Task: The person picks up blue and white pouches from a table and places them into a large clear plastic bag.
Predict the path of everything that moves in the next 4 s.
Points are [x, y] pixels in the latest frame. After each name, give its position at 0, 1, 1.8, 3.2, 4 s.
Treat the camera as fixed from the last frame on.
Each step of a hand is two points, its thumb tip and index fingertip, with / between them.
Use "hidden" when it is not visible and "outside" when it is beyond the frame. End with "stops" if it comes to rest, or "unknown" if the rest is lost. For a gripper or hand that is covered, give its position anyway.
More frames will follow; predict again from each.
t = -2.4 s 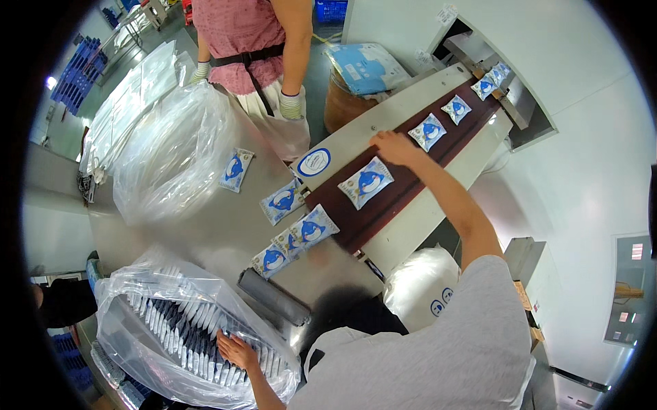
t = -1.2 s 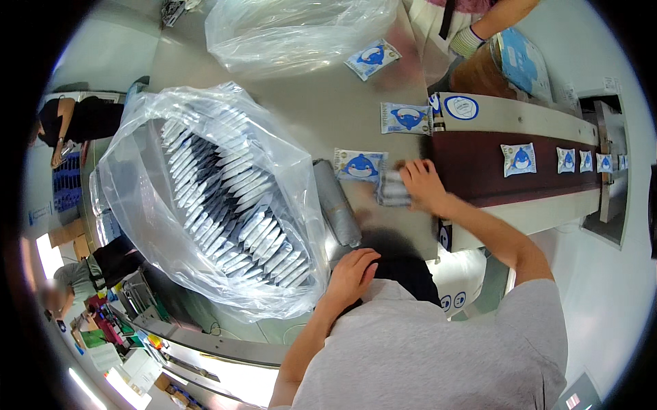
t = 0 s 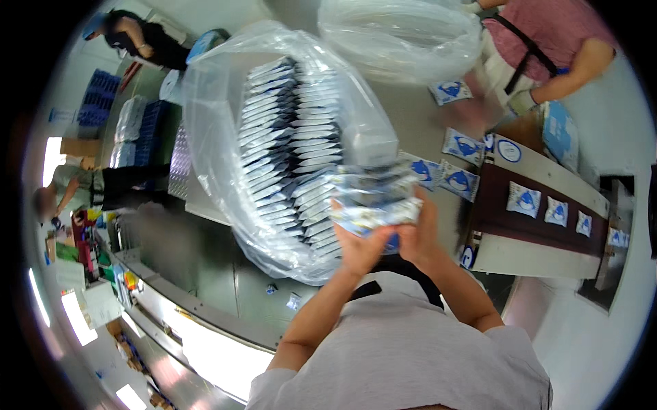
stack of blue and white pouches: [376, 197] [330, 212] [319, 115] hidden hidden
blue and white pouch: [464, 147] [421, 131] hidden hidden hidden
stack of blue and white pouches: hidden hidden hidden [544, 214] [437, 204]
left hand: [390, 224]/[347, 190] [282, 212]/[332, 182] [236, 209]/[228, 187] [430, 238]/[432, 237] [441, 218]/[438, 206]
right hand: [393, 225]/[395, 191] [428, 136]/[433, 119] [325, 150]/[327, 103] [542, 213]/[542, 199] [441, 226]/[451, 190]

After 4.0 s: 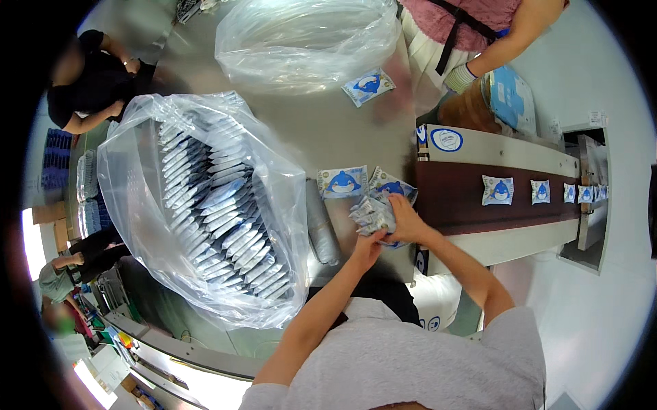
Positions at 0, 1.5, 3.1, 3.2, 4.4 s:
stack of blue and white pouches: [376, 215] [222, 185] hidden hidden hidden
stack of blue and white pouches: hidden [363, 196] [368, 237] [367, 236] [204, 180]
left hand: [383, 230]/[379, 216] [257, 321]/[260, 309] [306, 303]/[309, 290] [302, 305]/[305, 292] [257, 311]/[258, 297]
right hand: [385, 238]/[389, 197] [215, 207]/[213, 174] [381, 257]/[387, 222] [376, 258]/[386, 222] [235, 195]/[232, 178]

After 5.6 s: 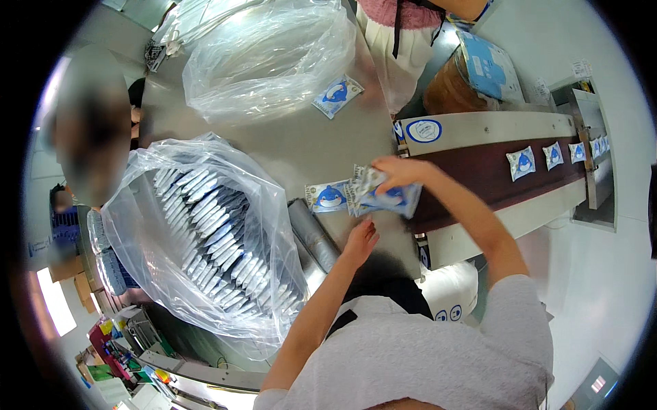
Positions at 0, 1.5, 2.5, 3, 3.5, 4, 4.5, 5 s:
large clear plastic bag of pouches: [205, 244] [206, 213] [203, 243] [203, 243] [203, 243] [203, 243] [201, 258] [186, 290]
stack of blue and white pouches: [384, 192] [193, 150] hidden hidden hidden hidden hidden hidden
stack of blue and white pouches: hidden hidden [374, 191] [374, 191] [374, 191] [371, 215] [280, 250] [241, 314]
left hand: [365, 220]/[370, 218] [138, 121]/[140, 110] [177, 344]/[161, 344] [315, 306]/[318, 301] [320, 316]/[322, 310] [257, 354]/[248, 349] [218, 343]/[210, 340] [214, 365]/[208, 366]
right hand: [385, 196]/[381, 170] [204, 163]/[194, 131] [363, 251]/[368, 248] [504, 151]/[499, 142] [464, 165]/[458, 150] [385, 225]/[373, 189] [290, 285]/[274, 239] [255, 326]/[231, 296]

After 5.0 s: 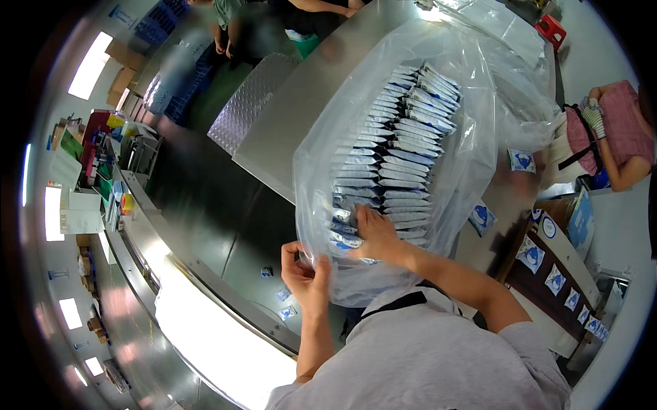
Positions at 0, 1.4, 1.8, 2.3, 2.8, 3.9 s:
large clear plastic bag of pouches: [390, 164] [404, 151] [404, 151] [404, 151] [404, 151] [395, 160]
stack of blue and white pouches: hidden hidden [551, 238] [532, 248] [491, 250] [501, 204]
left hand: [324, 255]/[309, 251] [306, 219]/[279, 190] [436, 254]/[431, 237] [462, 273]/[466, 266] [455, 276]/[461, 266] [313, 168]/[312, 129]
right hand: [351, 248]/[360, 206] [340, 246]/[332, 207] [401, 232]/[403, 217] [521, 253]/[529, 236] [469, 268]/[482, 249] [479, 233]/[490, 181]

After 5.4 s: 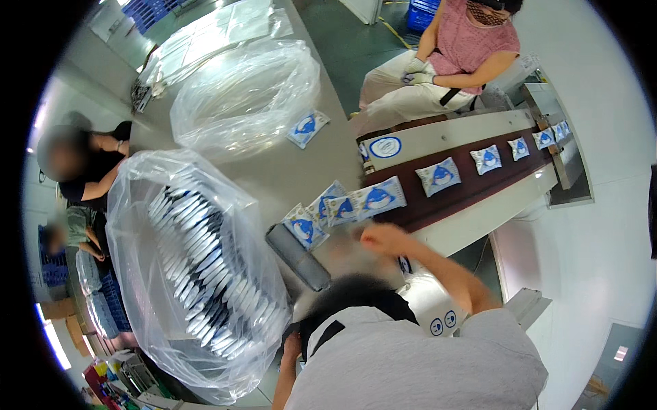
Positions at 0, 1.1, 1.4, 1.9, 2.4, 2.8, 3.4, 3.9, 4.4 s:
stack of blue and white pouches: [376, 199] [364, 222] [359, 223] [325, 203] [180, 272] [195, 277] hidden hidden hidden
left hand: [300, 334]/[298, 334] [363, 239]/[370, 238] [357, 233]/[359, 230] [337, 226]/[319, 218] [140, 301]/[138, 305] [160, 299]/[162, 286] [254, 330]/[252, 328] [309, 322]/[311, 326] [359, 242]/[362, 243]
right hand: [367, 246]/[367, 241] [372, 231]/[362, 204] [369, 232]/[354, 205] [341, 225]/[330, 185] [198, 282]/[167, 254] [197, 242]/[193, 236] [327, 232]/[327, 231] [378, 228]/[376, 226] [374, 211]/[366, 194]

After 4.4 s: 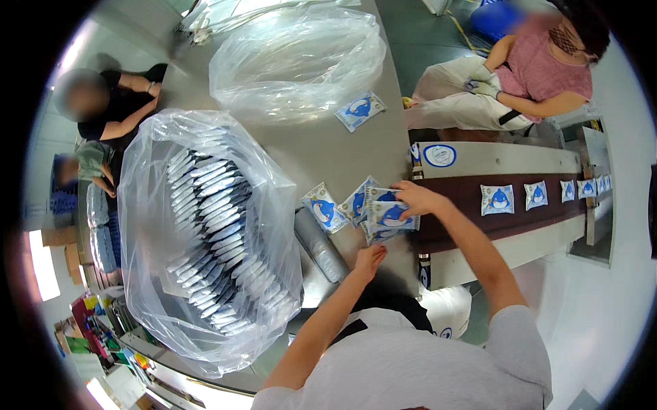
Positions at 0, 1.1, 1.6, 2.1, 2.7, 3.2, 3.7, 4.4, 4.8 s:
stack of blue and white pouches: [389, 214] [336, 233] [265, 287] [235, 291] [184, 231] hidden hidden hidden hidden
stack of blue and white pouches: hidden hidden hidden hidden hidden [388, 211] [388, 211] [386, 230] [359, 253]
left hand: [378, 243]/[381, 243] [348, 257]/[303, 217] [246, 303]/[274, 266] [250, 308]/[234, 274] [137, 236]/[120, 209] [242, 320]/[242, 315] [310, 315]/[314, 310] [305, 334]/[306, 327] [138, 326]/[139, 322]
right hand: [402, 216]/[397, 196] [341, 265]/[328, 208] [330, 198]/[345, 181] [265, 298]/[259, 243] [187, 242]/[173, 210] [346, 258]/[348, 256] [484, 196]/[479, 182] [399, 245]/[391, 208] [375, 271]/[384, 229]

